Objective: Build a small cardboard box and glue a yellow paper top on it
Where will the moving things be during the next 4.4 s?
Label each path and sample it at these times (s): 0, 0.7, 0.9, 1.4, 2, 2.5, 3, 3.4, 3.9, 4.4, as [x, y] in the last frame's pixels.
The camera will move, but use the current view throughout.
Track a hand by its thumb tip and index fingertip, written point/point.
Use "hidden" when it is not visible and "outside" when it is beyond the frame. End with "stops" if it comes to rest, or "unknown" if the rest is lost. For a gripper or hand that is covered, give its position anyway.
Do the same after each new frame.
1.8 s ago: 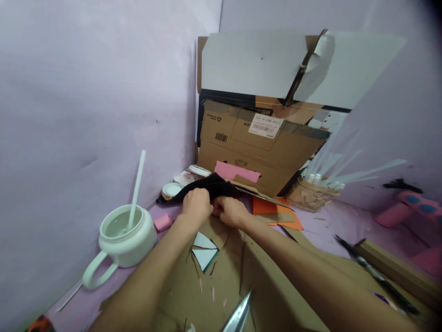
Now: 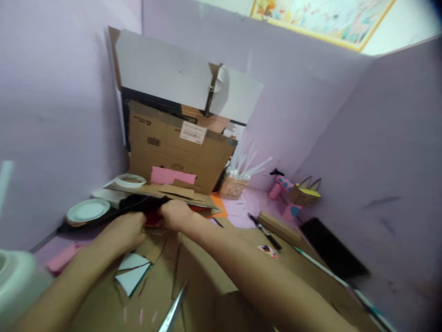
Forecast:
black paper sheet: [135, 206] [147, 204] [149, 204] [146, 206] [143, 206] [149, 204] stops
red paper sheet: [155, 219] [157, 220] [159, 219] [172, 222] [171, 218] [170, 220] [166, 222] [167, 222] stops
left hand: [140, 230]/[143, 233] [143, 224]/[145, 224] [146, 224]/[150, 223] [156, 229]/[161, 228] [159, 225]/[161, 227] [160, 220]/[159, 224] stops
right hand: [160, 224]/[161, 216] [172, 225]/[170, 225] [174, 225]/[170, 222] [174, 232]/[176, 221] [180, 224]/[177, 220] [181, 221]/[176, 218] [172, 224]/[171, 221] [173, 221]/[172, 219] [173, 220]/[172, 217] [173, 226]/[171, 224]

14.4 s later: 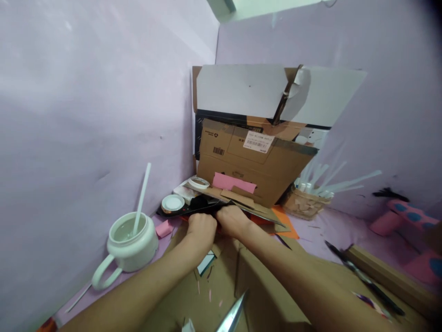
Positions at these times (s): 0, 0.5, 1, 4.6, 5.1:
orange paper sheet: hidden [190, 219] [208, 223] [205, 290] [205, 290]
right hand: [219, 224]/[221, 222] [213, 217]/[217, 217] [219, 214]/[220, 217] [218, 219]/[219, 212] [219, 218]/[221, 210]

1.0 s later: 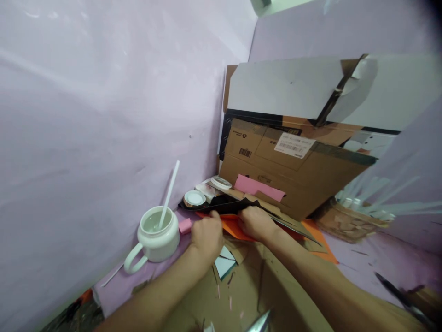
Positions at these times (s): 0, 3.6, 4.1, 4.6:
orange paper sheet: [230, 226] [231, 303] stops
black paper sheet: [224, 204] [225, 201] [225, 201] [239, 229]
right hand: [242, 218]/[242, 222] [241, 224]/[242, 216] [242, 223]/[244, 215] [281, 257]/[277, 254]

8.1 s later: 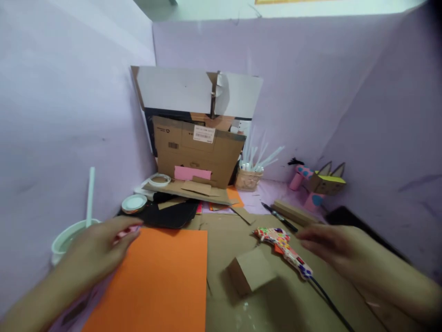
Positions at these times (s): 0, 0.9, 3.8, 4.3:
orange paper sheet: [160, 279] [160, 279] [159, 307] hidden
black paper sheet: [169, 215] [180, 211] [168, 218] hidden
small cardboard box: [252, 272] [252, 272] [295, 301] [291, 316]
left hand: [136, 229]/[145, 219] [160, 223]/[168, 211] outside unknown
right hand: [305, 244]/[297, 247] [202, 206]/[206, 207] [325, 327]/[301, 284] outside/[301, 301]

